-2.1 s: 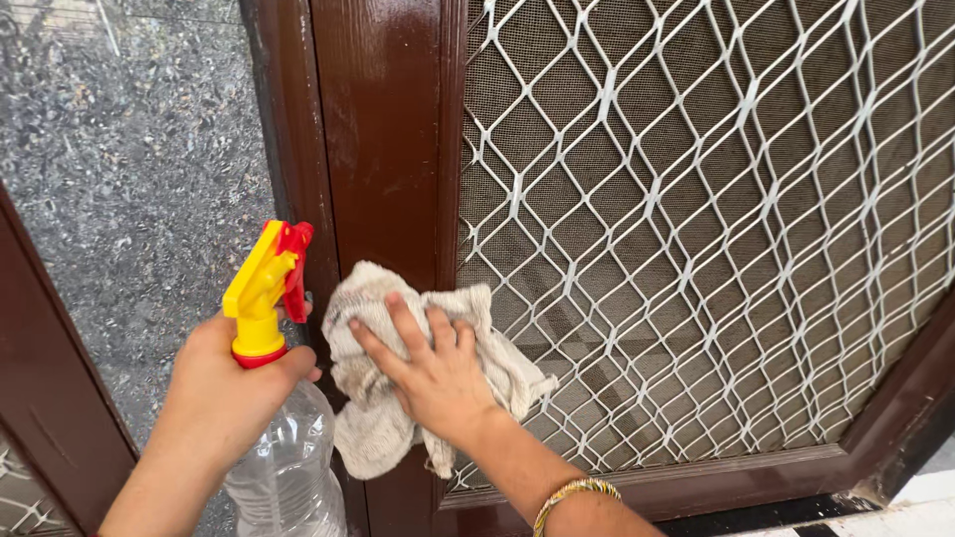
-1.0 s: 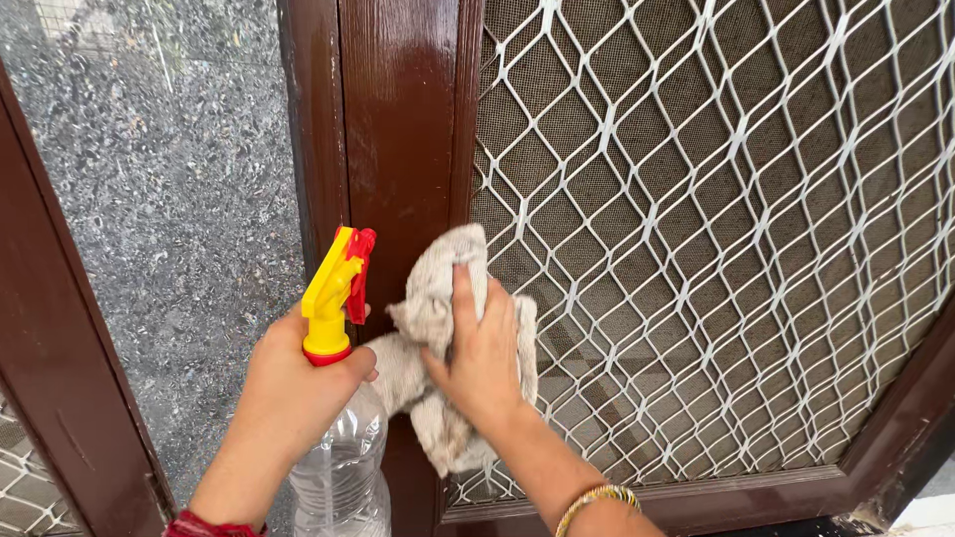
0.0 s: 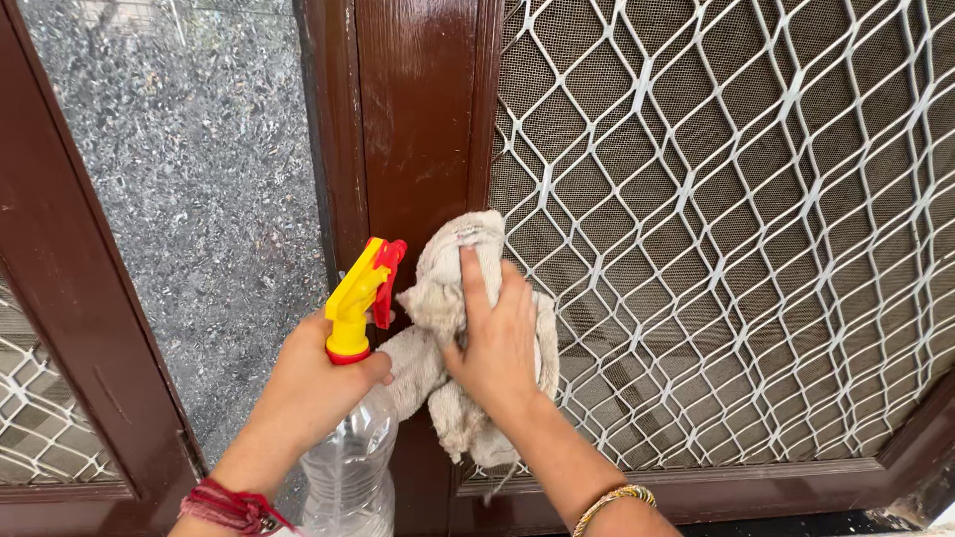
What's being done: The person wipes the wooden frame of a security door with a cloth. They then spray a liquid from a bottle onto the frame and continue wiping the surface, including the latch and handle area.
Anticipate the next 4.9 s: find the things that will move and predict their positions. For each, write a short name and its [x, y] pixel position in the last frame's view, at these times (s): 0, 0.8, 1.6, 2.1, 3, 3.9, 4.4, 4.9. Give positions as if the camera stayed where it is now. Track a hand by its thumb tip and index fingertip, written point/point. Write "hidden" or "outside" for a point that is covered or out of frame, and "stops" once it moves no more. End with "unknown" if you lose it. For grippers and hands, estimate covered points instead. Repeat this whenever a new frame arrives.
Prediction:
clear spray bottle with yellow and red trigger: [351, 406] [350, 409] [315, 428] [322, 434] [345, 448] [345, 478] [346, 478] [346, 468]
dirty off-white cloth: [470, 340] [478, 452] [428, 394] [455, 475] [453, 382] [457, 454] [465, 482] [460, 364]
left hand: [382, 363]/[373, 325] [382, 364]/[370, 338] [350, 389]/[346, 369] [354, 401]/[351, 365] [378, 413]/[370, 378] [376, 442]/[375, 399] [373, 442]/[374, 392] [381, 428]/[380, 379]
right hand: [447, 338]/[472, 250] [462, 453]/[429, 399] [394, 395]/[365, 360] [427, 488]/[381, 466] [434, 383]/[394, 352] [435, 461]/[393, 444] [436, 506]/[395, 488] [450, 364]/[410, 316]

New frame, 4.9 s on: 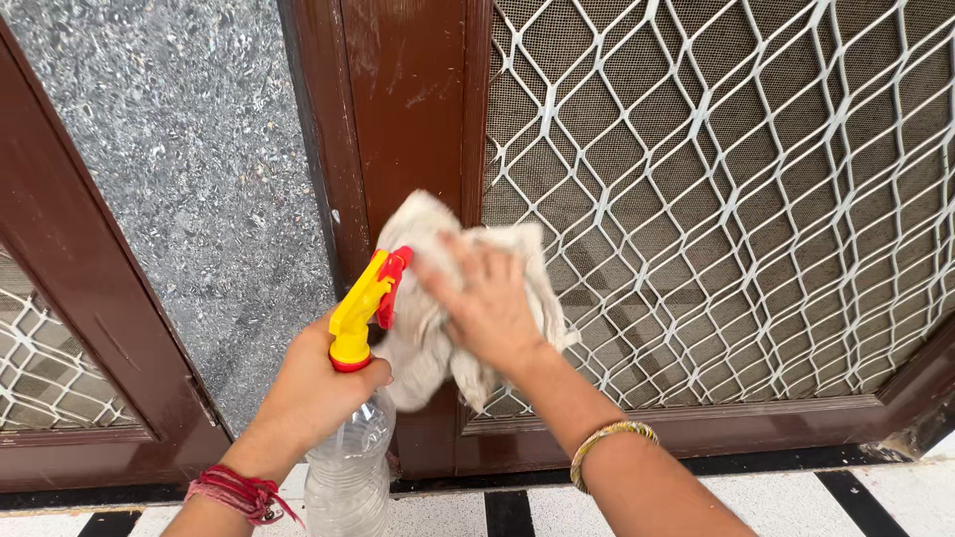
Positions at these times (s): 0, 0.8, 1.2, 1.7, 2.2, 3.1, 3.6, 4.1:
clear spray bottle with yellow and red trigger: [352, 406] [371, 405] [370, 405] [362, 418] [367, 428] [347, 448] [349, 463] [361, 474]
dirty off-white cloth: [463, 306] [477, 403] [481, 416] [470, 361] [487, 428] [457, 363] [461, 419] [474, 432]
left hand: [385, 368]/[382, 322] [402, 376]/[404, 326] [400, 371]/[404, 325] [391, 388]/[391, 341] [396, 399]/[399, 361] [371, 406]/[369, 352] [372, 428]/[370, 390] [386, 439]/[379, 393]
right hand: [453, 307]/[410, 258] [468, 411]/[464, 340] [482, 420]/[454, 352] [467, 372]/[447, 306] [474, 439]/[444, 385] [438, 368]/[396, 331] [431, 427]/[398, 411] [436, 449]/[403, 439]

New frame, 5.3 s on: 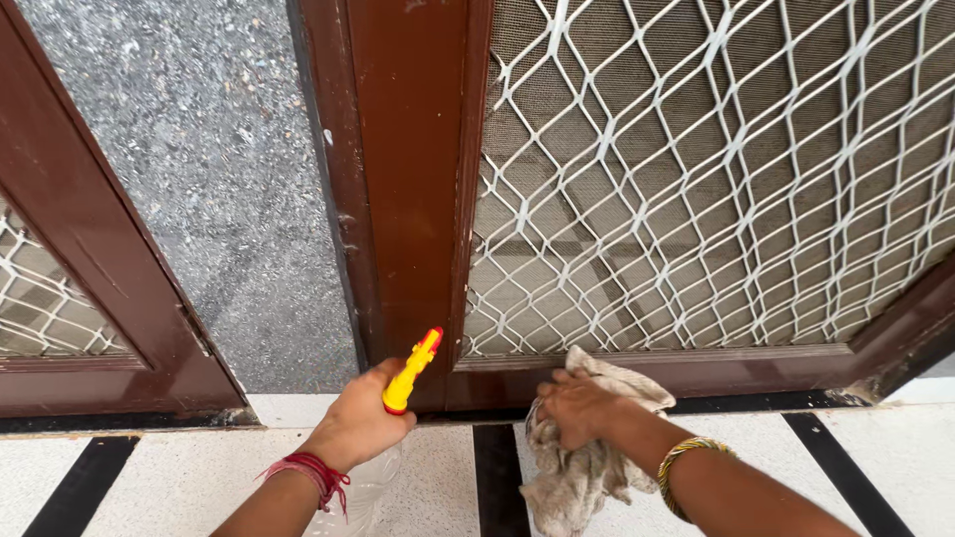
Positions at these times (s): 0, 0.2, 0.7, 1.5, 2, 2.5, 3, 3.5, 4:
clear spray bottle with yellow and red trigger: [382, 436] [396, 452] [416, 453] [397, 447] [380, 416] [370, 402] [355, 402] [340, 412] [346, 408]
dirty off-white cloth: [585, 440] [604, 440] [604, 439] [554, 424] [499, 399] [544, 395] [516, 395] [489, 398] [453, 397]
left hand: [406, 415]/[405, 365] [411, 441]/[411, 411] [435, 438]/[430, 414] [425, 429]/[426, 389] [402, 386]/[402, 344] [391, 375]/[389, 332] [376, 378]/[371, 338] [358, 385]/[356, 340] [364, 380]/[360, 340]
right hand: [571, 444]/[539, 420] [590, 440]/[555, 413] [604, 436]/[555, 410] [552, 433]/[507, 405] [494, 408]/[453, 371] [544, 411]/[501, 371] [514, 407]/[473, 374] [503, 422]/[441, 389] [435, 409]/[399, 394]

